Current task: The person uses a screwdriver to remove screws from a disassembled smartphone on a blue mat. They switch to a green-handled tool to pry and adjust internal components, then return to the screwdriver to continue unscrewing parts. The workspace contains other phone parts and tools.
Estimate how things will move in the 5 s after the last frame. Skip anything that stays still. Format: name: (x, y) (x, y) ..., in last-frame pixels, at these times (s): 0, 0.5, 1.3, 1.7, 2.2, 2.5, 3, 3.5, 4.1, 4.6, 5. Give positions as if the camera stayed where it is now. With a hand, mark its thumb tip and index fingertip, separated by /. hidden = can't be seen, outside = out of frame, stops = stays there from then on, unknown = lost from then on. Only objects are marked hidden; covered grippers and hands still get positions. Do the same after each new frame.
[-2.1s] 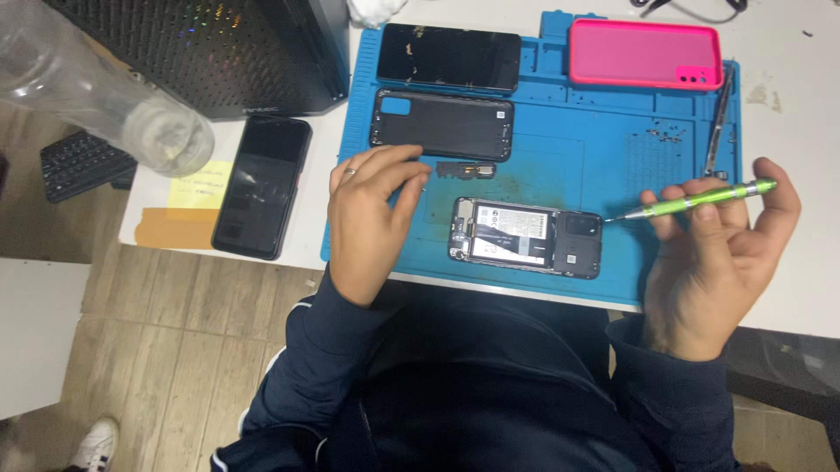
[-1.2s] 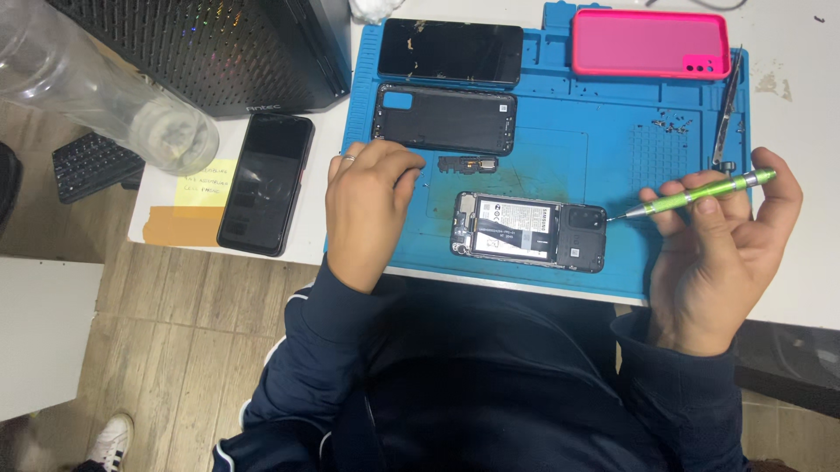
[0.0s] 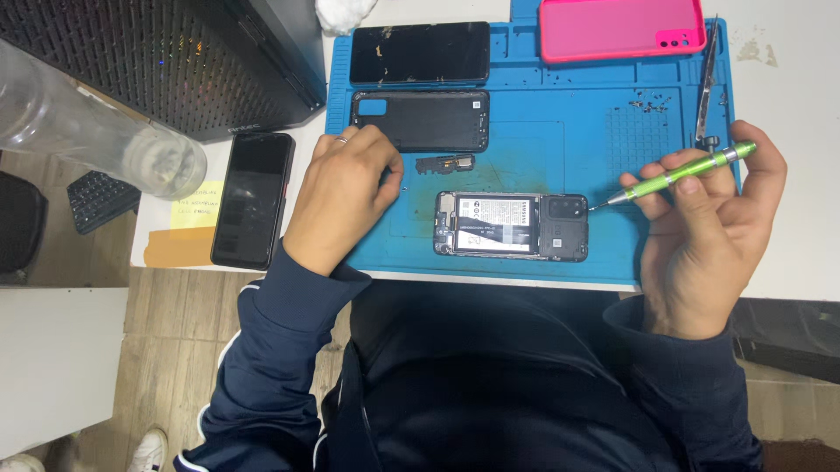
green precision screwdriver: (675, 177) (688, 177) (667, 178) (635, 156) (637, 160) (629, 161) (626, 163) stops
left hand: (392, 173)/(391, 178) (539, 169)/(532, 181) (543, 264)/(543, 203) (537, 264)/(540, 207) stops
right hand: (681, 173)/(735, 130) (696, 176)/(761, 135) (666, 178)/(742, 131) (636, 154)/(682, 101) (636, 158)/(686, 105) (630, 171)/(657, 123) (629, 169)/(651, 131) (635, 167)/(663, 132) (633, 165)/(648, 127) (640, 165)/(653, 125) (643, 168)/(653, 125)

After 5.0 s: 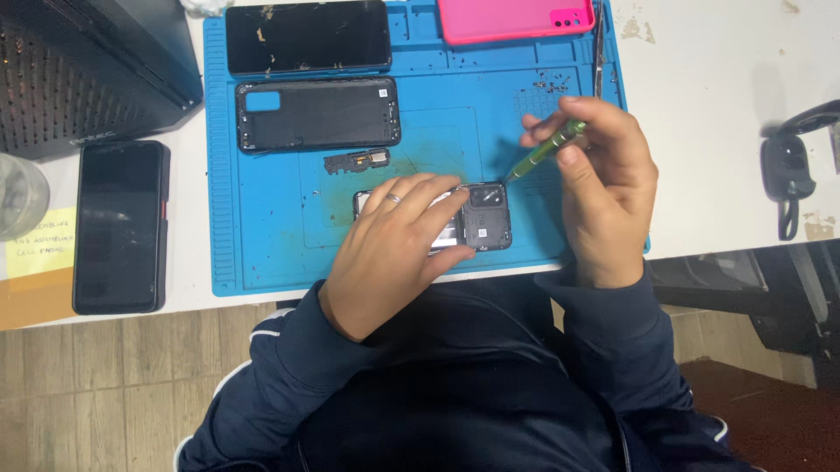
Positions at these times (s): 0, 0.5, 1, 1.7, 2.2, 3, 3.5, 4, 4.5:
green precision screwdriver: (545, 151) (547, 150) (547, 150) (541, 156) (548, 153) (550, 148) (556, 141) (568, 141) (569, 145)
right hand: (562, 151)/(567, 106) (551, 145)/(566, 104) (561, 140)/(565, 97) (534, 155)/(555, 107) (552, 141)/(564, 105) (553, 140)/(576, 81) (554, 144)/(561, 122) (577, 134)/(577, 125) (574, 141)/(574, 133)

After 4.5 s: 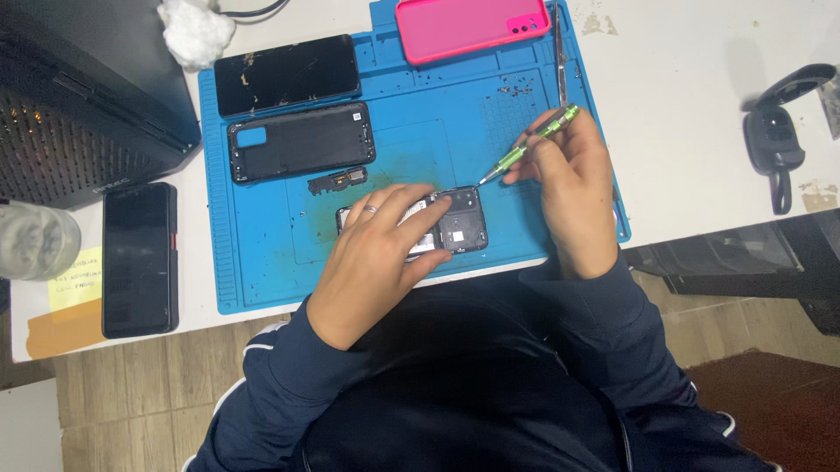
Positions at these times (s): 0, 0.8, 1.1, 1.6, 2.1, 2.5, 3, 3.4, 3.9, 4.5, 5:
green precision screwdriver: (529, 146) (518, 146) (534, 137) (541, 135) (511, 139) (489, 143) (457, 149) (457, 150) (450, 151) (444, 156) (427, 141)
left hand: (447, 256)/(447, 201) (446, 201)/(438, 170) (435, 178)/(437, 181) (422, 164)/(428, 159) (456, 259)/(444, 203) (456, 261)/(440, 223) (456, 259)/(440, 219) (456, 260)/(438, 220) (456, 259)/(440, 218) (454, 258)/(434, 214) (445, 259)/(431, 206)
right hand: (533, 141)/(531, 134) (527, 142)/(525, 132) (539, 135)/(541, 124) (549, 130)/(564, 101) (512, 137)/(546, 82) (492, 144)/(518, 90) (462, 145)/(477, 95) (462, 148)/(475, 98) (456, 152)/(463, 102) (440, 171)/(458, 120) (439, 162)/(446, 116)

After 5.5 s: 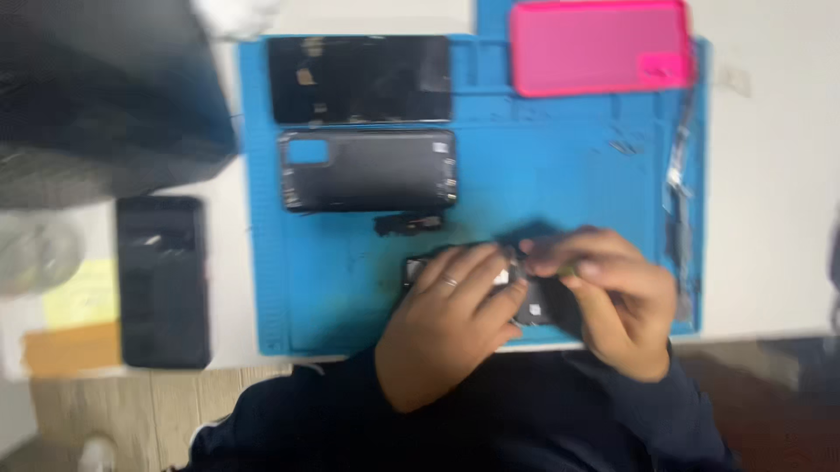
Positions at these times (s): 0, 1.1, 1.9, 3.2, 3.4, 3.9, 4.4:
green precision screwdriver: (551, 271) (542, 282) (556, 284) (587, 269) (587, 269) (588, 269) (582, 282)
left hand: (512, 339)/(519, 287) (520, 336)/(512, 303) (523, 341)/(523, 302) stops
right hand: (579, 279)/(583, 266) (541, 283)/(580, 278) (561, 280)/(571, 245) (584, 260)/(626, 228) (582, 260)/(626, 229) (586, 263)/(626, 227) (593, 282)/(604, 236)

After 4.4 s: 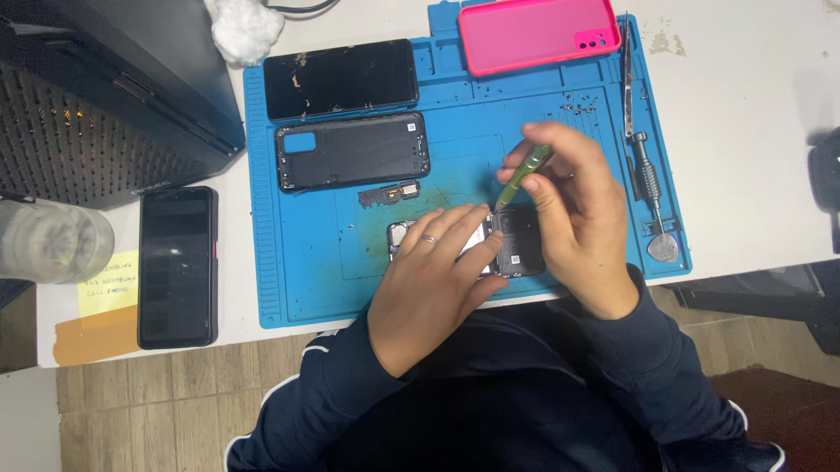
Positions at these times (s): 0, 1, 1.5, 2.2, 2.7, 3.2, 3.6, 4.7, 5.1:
green precision screwdriver: (522, 178) (524, 176) (527, 174) (527, 172) (519, 175) (512, 179) (512, 180) (549, 168) (540, 164)
right hand: (530, 175)/(530, 132) (515, 170)/(533, 127) (522, 170)/(549, 127) (528, 170)/(543, 125) (514, 177)/(530, 125) (515, 179)/(516, 135) (511, 180)/(522, 132) (552, 167)/(590, 116) (542, 163)/(578, 109)

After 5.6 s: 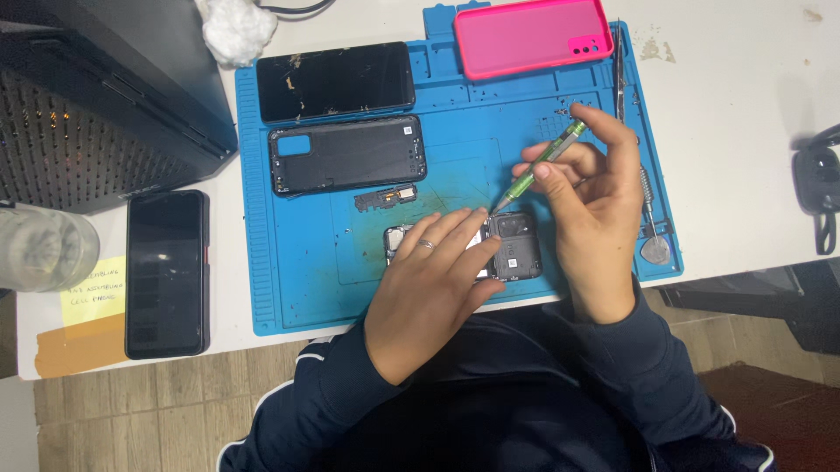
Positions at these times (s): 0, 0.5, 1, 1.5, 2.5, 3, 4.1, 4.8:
green precision screwdriver: (537, 168) (537, 165) (532, 163) (533, 164) (530, 164) (528, 166) (511, 165) (515, 151)
right hand: (541, 164)/(574, 114) (539, 157)/(576, 111) (534, 150)/(557, 111) (534, 151)/(558, 115) (525, 159)/(556, 106) (526, 160)/(556, 107) (500, 176)/(525, 107) (510, 156)/(532, 87)

